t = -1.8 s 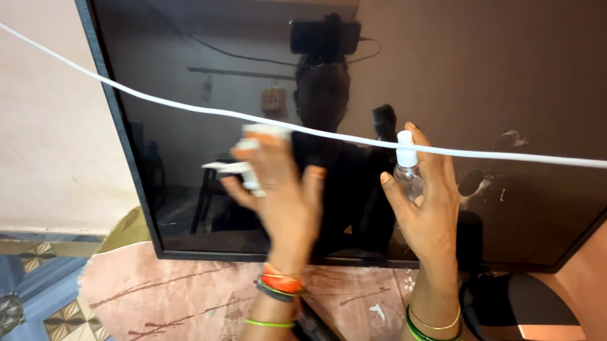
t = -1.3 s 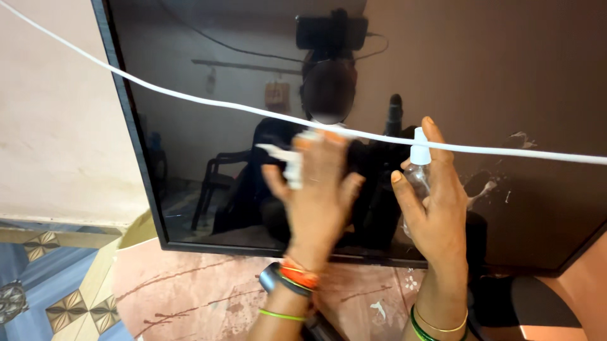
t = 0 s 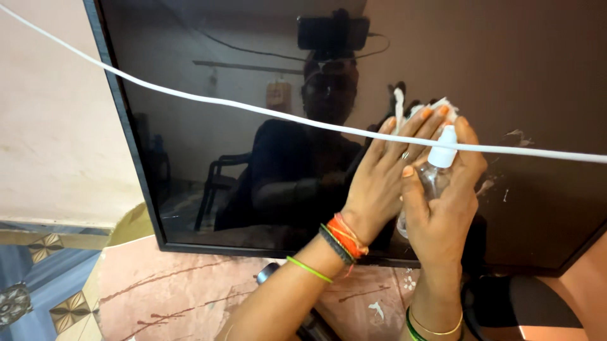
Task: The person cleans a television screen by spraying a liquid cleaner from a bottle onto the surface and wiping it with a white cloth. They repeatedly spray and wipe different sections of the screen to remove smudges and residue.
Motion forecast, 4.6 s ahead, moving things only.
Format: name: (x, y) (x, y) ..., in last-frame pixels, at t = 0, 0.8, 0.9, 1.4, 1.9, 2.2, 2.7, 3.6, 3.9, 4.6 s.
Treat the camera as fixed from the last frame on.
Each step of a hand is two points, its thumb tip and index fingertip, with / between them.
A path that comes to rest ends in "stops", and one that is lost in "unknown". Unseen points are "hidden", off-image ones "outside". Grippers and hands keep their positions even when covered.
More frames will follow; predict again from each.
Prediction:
white wiping cloth: (422, 116) (409, 132) (406, 126) (119, 46) (399, 155) outside (378, 159) (253, 2) (350, 81) (377, 118)
clear spray bottle with white nozzle: (432, 178) (440, 182) (440, 181) (461, 191) (442, 187) (461, 187) (431, 184) (440, 182) (428, 180) (444, 179)
left hand: (424, 164)/(437, 111) (408, 171)/(424, 117) (411, 174)/(425, 114) (210, 57)/(135, 31) (399, 219)/(424, 167) (281, 45)/outside (383, 209)/(408, 153) (321, 85)/(299, 10) (366, 152)/(376, 95) (375, 191)/(393, 131)
right hand: (409, 166)/(464, 130) (417, 171)/(475, 130) (417, 170)/(475, 129) (434, 172)/(502, 142) (417, 173)/(486, 132) (436, 169)/(507, 127) (408, 169)/(458, 131) (416, 169)/(467, 126) (409, 170)/(460, 126) (418, 168)/(472, 129)

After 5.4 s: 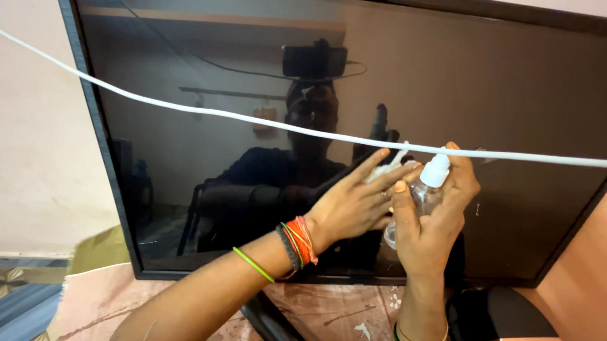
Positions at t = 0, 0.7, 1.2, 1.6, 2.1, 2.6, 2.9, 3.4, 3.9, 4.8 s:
white wiping cloth: (391, 167) (392, 157) (368, 140) (309, 40) (376, 195) (324, 115) (377, 173) (198, 8) (278, 14) (396, 22)
clear spray bottle with white nozzle: (423, 197) (421, 196) (405, 197) (389, 196) (408, 194) (402, 193) (392, 194) (400, 194) stops
left hand: (402, 223)/(430, 166) (393, 200)/(413, 165) (379, 187)/(390, 149) (357, 98)/(347, 41) (386, 238)/(400, 198) (359, 165)/(351, 116) (378, 233)/(389, 196) (288, 58)/outside outside (424, 97)/(429, 28)
right hand: (400, 184)/(450, 148) (399, 182)/(445, 150) (383, 185)/(422, 150) (368, 184)/(404, 145) (388, 181)/(425, 144) (379, 180)/(417, 139) (369, 181)/(405, 141) (376, 179)/(413, 140) stops

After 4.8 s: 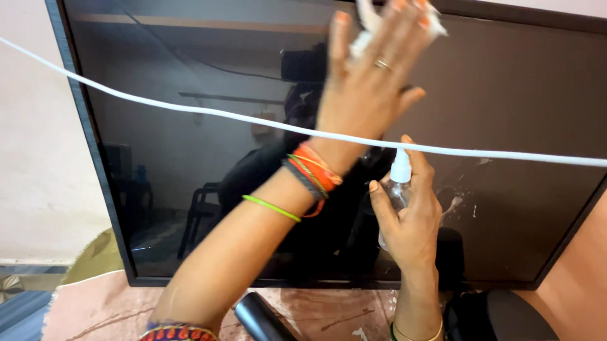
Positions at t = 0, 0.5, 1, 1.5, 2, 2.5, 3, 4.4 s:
white wiping cloth: (389, 24) (267, 23) (352, 88) (361, 109) (273, 59) (396, 127) (240, 51) (218, 91)
clear spray bottle with white nozzle: (396, 194) (406, 193) (402, 195) (400, 193) (418, 193) (424, 192) (426, 193) (413, 193)
left hand: (419, 98)/(422, 29) (365, 30)/outside (389, 143)/(383, 79) (391, 150)/(389, 94) (338, 110)/(301, 43) (406, 174)/(424, 127) (311, 86)/(269, 29) (291, 127)/(257, 75)
right hand: (372, 182)/(409, 140) (381, 180)/(424, 138) (378, 181)/(436, 141) (382, 180)/(432, 139) (397, 175)/(445, 143) (403, 175)/(452, 147) (403, 173)/(453, 144) (389, 176)/(428, 142)

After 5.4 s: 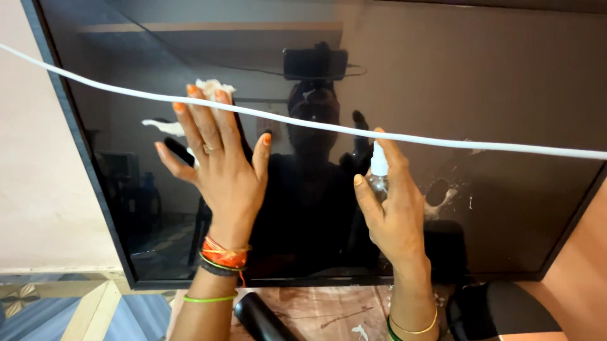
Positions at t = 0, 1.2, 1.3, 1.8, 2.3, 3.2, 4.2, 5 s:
white wiping cloth: (202, 116) (201, 128) (264, 140) (152, 127) (294, 146) (313, 155) (272, 136) (308, 153)
clear spray bottle with white nozzle: (379, 187) (382, 188) (376, 190) (381, 188) (377, 189) (372, 190) (359, 192) (366, 189)
left hand: (270, 133)/(223, 94) (270, 152)/(220, 113) (316, 171)/(283, 124) (230, 138)/(172, 107) (338, 182)/(319, 134) (351, 192)/(334, 139) (322, 174)/(295, 122) (345, 187)/(327, 137)
right hand: (358, 175)/(383, 135) (359, 176)/(390, 138) (353, 177)/(381, 140) (358, 178)/(386, 139) (356, 178)/(381, 139) (350, 181)/(371, 141) (337, 182)/(357, 142) (345, 180)/(365, 139)

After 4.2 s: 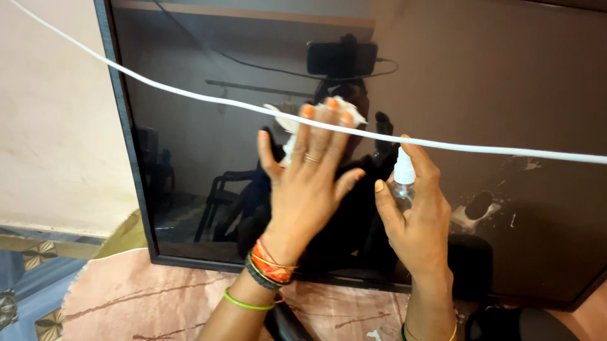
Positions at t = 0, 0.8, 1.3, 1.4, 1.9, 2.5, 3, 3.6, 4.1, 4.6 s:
white wiping cloth: (315, 125) (349, 147) (151, 102) (198, 101) (273, 107) (333, 139) (244, 108) (185, 114) (321, 140) (213, 123)
clear spray bottle with white nozzle: (402, 195) (410, 193) (413, 195) (407, 195) (400, 194) (405, 190) (406, 193) (383, 198) (379, 198) (373, 199)
left hand: (360, 171)/(343, 113) (382, 188)/(374, 133) (230, 111)/(163, 82) (276, 127)/(213, 85) (326, 158)/(294, 97) (370, 185)/(361, 125) (313, 148)/(266, 94) (264, 137)/(205, 97) (355, 172)/(338, 124) (286, 146)/(227, 104)
right hand: (379, 181)/(409, 142) (386, 181)/(417, 140) (389, 181)/(420, 143) (384, 182)/(413, 142) (377, 182)/(402, 145) (380, 179)/(412, 138) (382, 179)/(410, 141) (358, 187)/(380, 149) (356, 185)/(379, 146) (350, 186)/(374, 146)

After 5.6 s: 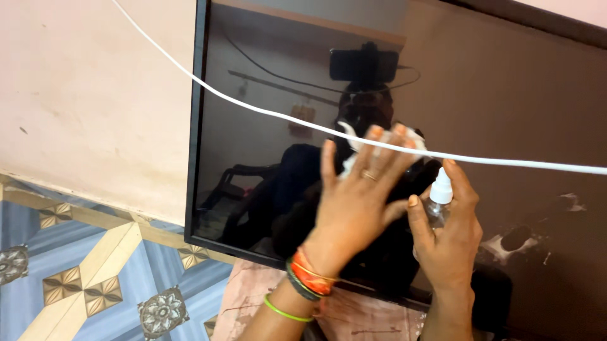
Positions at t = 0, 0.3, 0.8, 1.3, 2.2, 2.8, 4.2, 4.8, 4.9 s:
white wiping cloth: (377, 149) (196, 115) (394, 166) (224, 122) (230, 112) (201, 115) (372, 148) (355, 139) (401, 171)
clear spray bottle with white nozzle: (435, 214) (426, 217) (457, 213) (461, 214) (467, 215) (461, 214) (485, 215) stops
left hand: (405, 199)/(403, 136) (270, 121)/(204, 95) (421, 208)/(433, 155) (301, 127)/(236, 93) (250, 141)/(241, 96) (215, 137)/(209, 95) (369, 183)/(386, 139) (359, 178)/(367, 139) (401, 200)/(418, 163)
right hand: (411, 198)/(451, 163) (403, 200)/(437, 165) (435, 196)/(480, 164) (440, 195)/(481, 165) (443, 194)/(489, 164) (439, 195)/(482, 163) (461, 194)/(508, 168) stops

